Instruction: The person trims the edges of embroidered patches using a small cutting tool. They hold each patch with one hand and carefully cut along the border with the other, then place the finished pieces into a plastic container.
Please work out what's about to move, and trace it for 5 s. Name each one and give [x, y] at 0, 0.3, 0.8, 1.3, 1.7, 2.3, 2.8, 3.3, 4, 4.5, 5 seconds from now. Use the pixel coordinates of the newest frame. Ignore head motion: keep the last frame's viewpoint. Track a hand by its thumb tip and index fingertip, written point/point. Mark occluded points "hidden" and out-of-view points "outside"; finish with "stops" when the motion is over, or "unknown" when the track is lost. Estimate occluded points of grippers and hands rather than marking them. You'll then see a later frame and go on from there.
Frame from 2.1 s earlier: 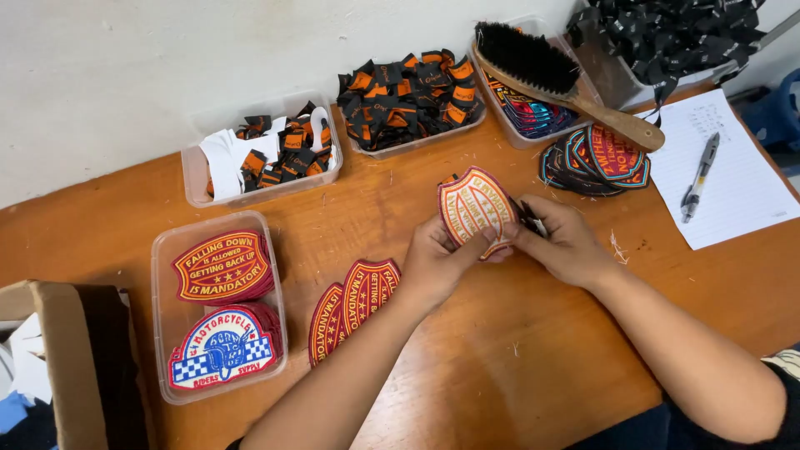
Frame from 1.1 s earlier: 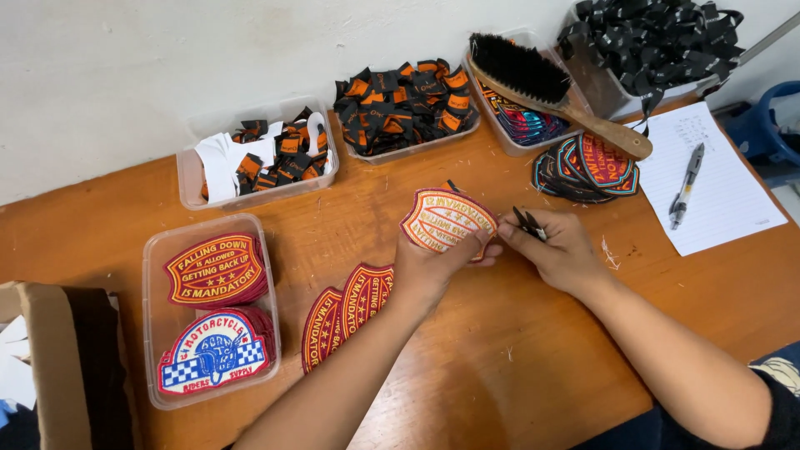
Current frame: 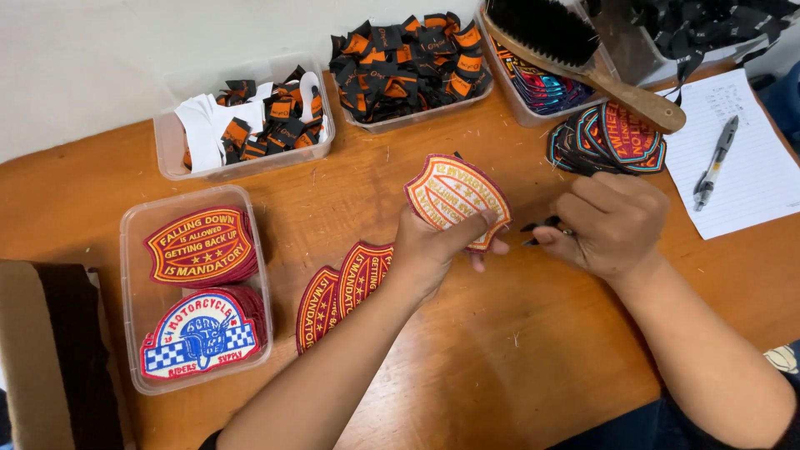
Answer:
small black thread snips: [545, 230] [527, 234] [525, 236] [551, 221] [533, 231] [526, 230] [524, 230] [577, 223] [593, 199] [571, 199] [534, 208]
left hand: [492, 214]/[486, 212] [500, 229]/[498, 220] [500, 228]/[499, 217] [500, 232]/[500, 215] [502, 228]/[498, 214] [502, 228]/[498, 216] [501, 229]/[499, 214] [491, 213]/[492, 209] [492, 205]/[493, 212] [494, 211]/[492, 213] [487, 207]/[479, 202]
right hand: [540, 231]/[580, 225] [548, 211]/[568, 225] [547, 204]/[566, 226] [575, 183]/[576, 231] [549, 195]/[573, 233] [548, 194]/[570, 229] [552, 196]/[575, 232] [511, 254]/[518, 202] [546, 189]/[538, 196] [534, 191]/[529, 197] [524, 204]/[518, 197]

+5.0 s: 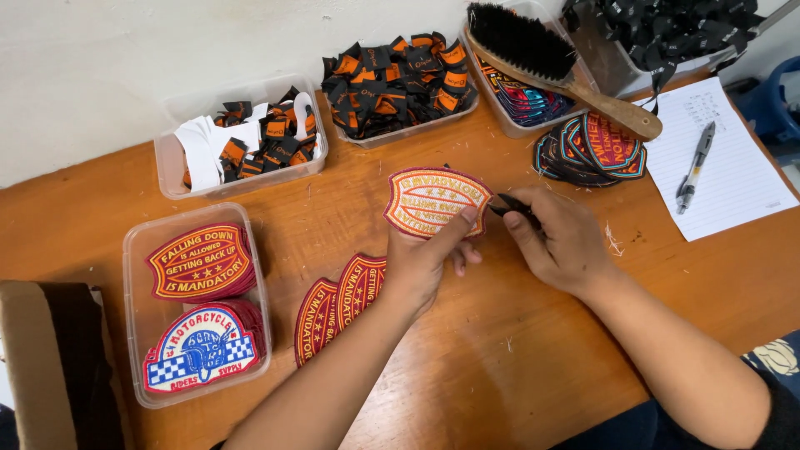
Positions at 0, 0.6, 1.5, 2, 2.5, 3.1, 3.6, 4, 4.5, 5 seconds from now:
small black thread snips: [519, 211] [507, 203] [503, 209] [515, 215] [491, 228] [489, 227] [486, 228] [497, 221] [491, 234] [488, 237]
left hand: [474, 211]/[466, 207] [472, 212]/[463, 208] [469, 207]/[464, 209] [468, 204]/[464, 204] [470, 200]/[468, 205] [470, 202]/[469, 208] [470, 202]/[470, 211] [471, 199]/[471, 211] [475, 210]/[476, 220] [474, 212]/[475, 220]
right hand: [509, 208]/[503, 201] [506, 209]/[510, 207] [502, 211]/[505, 219] [506, 217]/[510, 220] [482, 227]/[498, 223] [486, 229]/[500, 223] [490, 228]/[508, 229] [497, 217]/[505, 231] [491, 233]/[508, 234] [487, 235]/[505, 236]

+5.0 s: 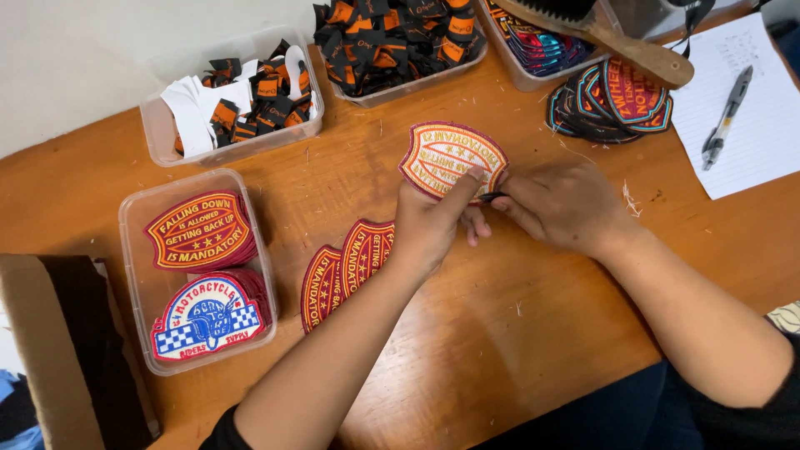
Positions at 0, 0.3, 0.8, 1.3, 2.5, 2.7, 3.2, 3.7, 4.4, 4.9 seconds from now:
small black thread snips: [494, 198] [496, 193] [496, 194] [486, 194] [492, 179] [497, 180] [492, 184] [491, 186] stops
left hand: [479, 171]/[480, 180] [472, 164]/[475, 177] [463, 158]/[464, 168] [462, 159]/[467, 177] [462, 151]/[468, 160] [463, 149]/[468, 158] [461, 152]/[471, 166] stops
right hand: [493, 196]/[512, 196] [494, 191]/[516, 200] [483, 199]/[505, 189] [480, 201]/[503, 197] [492, 183]/[510, 179] [493, 185]/[513, 178] [490, 187]/[513, 184] [491, 189]/[507, 183] [490, 191]/[505, 186] [488, 192]/[503, 188]

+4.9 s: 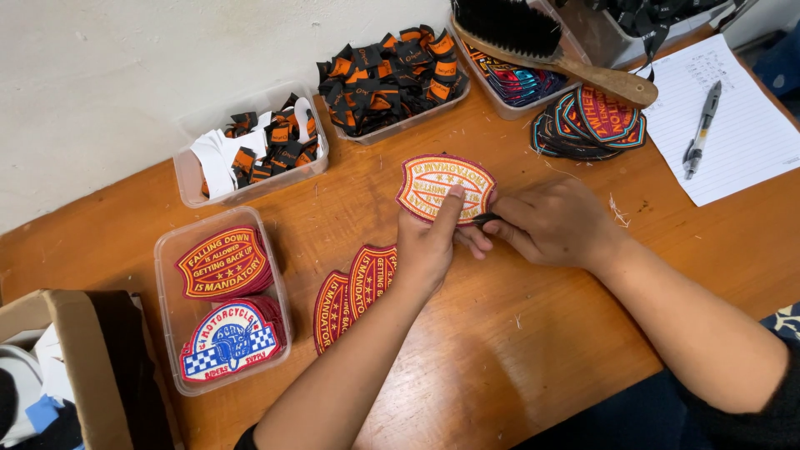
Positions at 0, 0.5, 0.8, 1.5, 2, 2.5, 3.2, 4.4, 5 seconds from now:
red-edged embroidered patch with white backing: [446, 189] [447, 190] [451, 191] [460, 191] [459, 190] [456, 190] [462, 193] [449, 185] [451, 187]
small black thread snips: [488, 220] [486, 220] [520, 196] [548, 182] [549, 176] [550, 171] [533, 183] [499, 201] [496, 205]
right hand: [488, 222]/[502, 218] [487, 220]/[505, 220] [498, 213]/[515, 204] [496, 202]/[519, 178] [506, 186]/[513, 181] [513, 171]/[509, 170] [483, 217]/[498, 192] [501, 206]/[495, 192] [497, 207]/[495, 197]

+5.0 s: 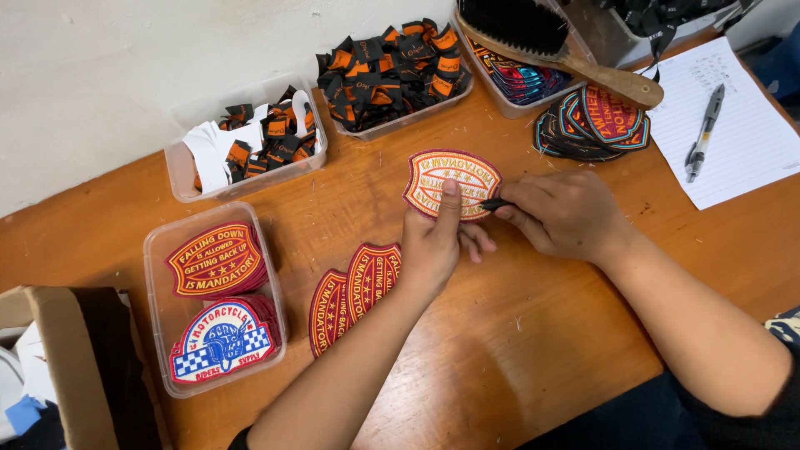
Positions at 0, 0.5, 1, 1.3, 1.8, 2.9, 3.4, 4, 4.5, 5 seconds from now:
small black thread snips: [498, 205] [502, 197] [507, 194] [511, 193] [512, 194] [514, 193] [512, 190] [515, 187] [500, 194] [495, 193]
left hand: [452, 181]/[477, 196] [452, 181]/[477, 195] [450, 185]/[480, 189] [449, 188]/[485, 188] [439, 187]/[502, 210] [444, 190]/[502, 252] [440, 188]/[505, 252] [432, 187]/[498, 244] [437, 185]/[500, 241] [438, 187]/[495, 238]
right hand: [498, 207]/[496, 196] [501, 199]/[496, 197] [496, 194]/[501, 189] [498, 192]/[507, 190] [497, 189]/[503, 191] [503, 190]/[507, 192] [503, 187]/[506, 190] [506, 185]/[510, 193] [494, 200]/[505, 194] [495, 201]/[504, 199]

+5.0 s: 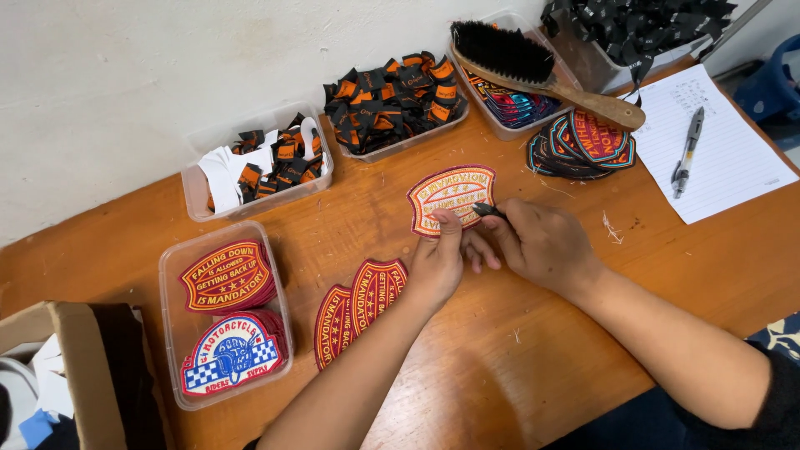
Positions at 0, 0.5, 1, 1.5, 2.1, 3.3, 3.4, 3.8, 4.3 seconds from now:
red-edged embroidered patch with white backing: [452, 201] [454, 201] [458, 202] [455, 199] [472, 211] [466, 205] [468, 205] [465, 201] [461, 199]
small black thread snips: [491, 211] [490, 211] [493, 213] [529, 193] [539, 202] [512, 223] [508, 224] [502, 247] [539, 187]
left hand: [437, 206]/[492, 254] [447, 205]/[503, 260] [454, 210]/[504, 252] [439, 204]/[500, 252] [458, 209]/[496, 222] [446, 201]/[499, 221] [445, 201]/[499, 218] [446, 205]/[491, 224] [435, 199]/[492, 222]
right hand: [491, 218]/[499, 217] [490, 219]/[497, 220] [488, 212]/[494, 223] [529, 195]/[520, 208] [485, 225]/[512, 187] [500, 212]/[495, 208] [504, 214]/[494, 210] [481, 243]/[479, 241] [506, 188]/[509, 198]

